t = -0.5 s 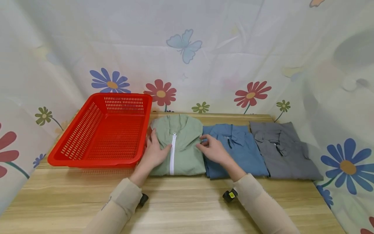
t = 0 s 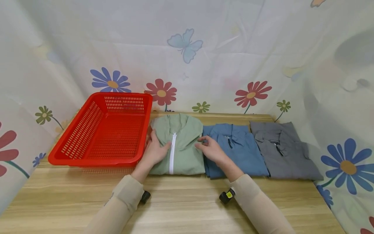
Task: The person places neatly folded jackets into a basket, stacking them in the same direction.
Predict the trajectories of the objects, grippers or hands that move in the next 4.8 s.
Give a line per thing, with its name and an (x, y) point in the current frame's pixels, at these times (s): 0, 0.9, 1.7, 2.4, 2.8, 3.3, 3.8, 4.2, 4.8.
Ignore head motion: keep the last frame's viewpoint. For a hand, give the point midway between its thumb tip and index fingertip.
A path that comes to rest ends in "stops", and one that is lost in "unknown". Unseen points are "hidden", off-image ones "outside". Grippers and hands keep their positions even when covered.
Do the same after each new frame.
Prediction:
green jacket with white zipper: (178, 144) (179, 145) (187, 149) (190, 150) (193, 149) (191, 146) (183, 140) (175, 135) (156, 128)
left hand: (158, 134) (157, 132) (167, 135) (167, 141) (170, 138) (168, 133) (159, 126) (150, 120) (135, 114)
right hand: (192, 141) (194, 135) (198, 135) (203, 140) (206, 139) (207, 135) (201, 129) (193, 123) (178, 118)

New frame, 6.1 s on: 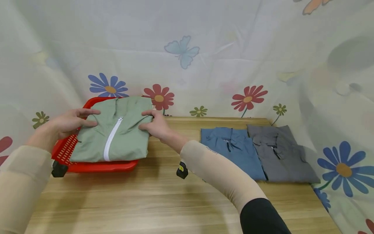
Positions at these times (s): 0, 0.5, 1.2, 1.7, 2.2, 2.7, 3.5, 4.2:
green jacket with white zipper: (114, 131) (106, 132) (106, 137) (109, 138) stops
left hand: (99, 117) (89, 120) (85, 117) (86, 119) (91, 119) (118, 119) (151, 130) (177, 153)
right hand: (138, 120) (129, 122) (128, 124) (132, 126) (135, 126) (147, 130) (176, 148) (209, 148)

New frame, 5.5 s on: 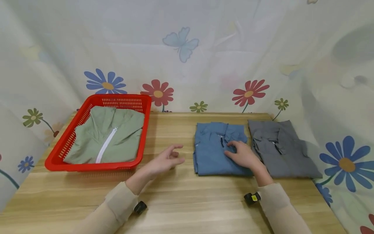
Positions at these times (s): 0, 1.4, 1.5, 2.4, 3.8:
blue folded jacket: (223, 148) (197, 148) (197, 148) (198, 148) (201, 151)
left hand: (181, 151) (172, 143) (172, 142) (173, 137) (178, 139)
right hand: (221, 146) (208, 143) (212, 141) (211, 140) (213, 144)

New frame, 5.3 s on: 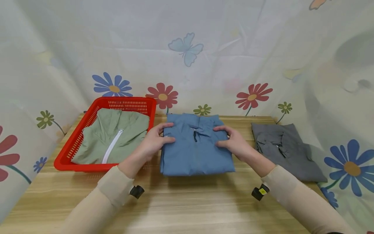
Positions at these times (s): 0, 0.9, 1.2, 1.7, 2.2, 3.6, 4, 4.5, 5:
blue folded jacket: (196, 145) (175, 139) (166, 137) (146, 132) (130, 132) (113, 135) stops
left hand: (171, 130) (149, 124) (142, 123) (125, 118) (110, 119) (92, 117) (93, 117) (113, 121) (131, 132)
right hand: (210, 136) (189, 127) (181, 126) (165, 121) (150, 122) (140, 120) (153, 121) (171, 132) (188, 144)

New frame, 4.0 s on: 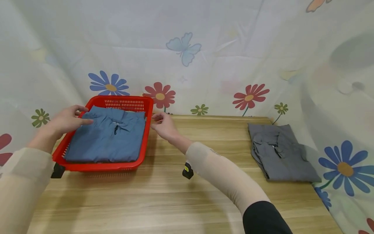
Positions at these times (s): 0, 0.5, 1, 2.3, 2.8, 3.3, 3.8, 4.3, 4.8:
gray folded jacket: (281, 153) (281, 153) (281, 153) (281, 153) (278, 152) (275, 152) (260, 153) (244, 154) (233, 155)
left hand: (89, 116) (109, 120) (128, 132) (165, 153) (177, 162) (178, 165) (180, 165) (179, 163) (180, 160)
right hand: (150, 121) (167, 132) (185, 144) (259, 132) (275, 139) (270, 143) (254, 144) (239, 145) (229, 145)

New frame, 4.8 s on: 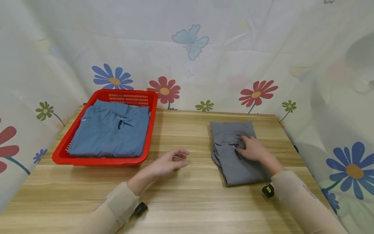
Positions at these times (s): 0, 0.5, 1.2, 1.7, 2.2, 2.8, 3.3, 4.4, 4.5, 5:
gray folded jacket: (238, 153) (230, 153) (214, 154) (207, 153) (209, 153) (209, 154) (209, 155) (203, 154) (201, 153) (194, 148)
left hand: (185, 157) (185, 154) (184, 148) (178, 144) (184, 141) (186, 138) (187, 141) (179, 137) (177, 136) (169, 130)
right hand: (234, 143) (225, 143) (211, 143) (217, 141) (224, 142) (223, 144) (222, 147) (218, 141) (217, 141) (211, 136)

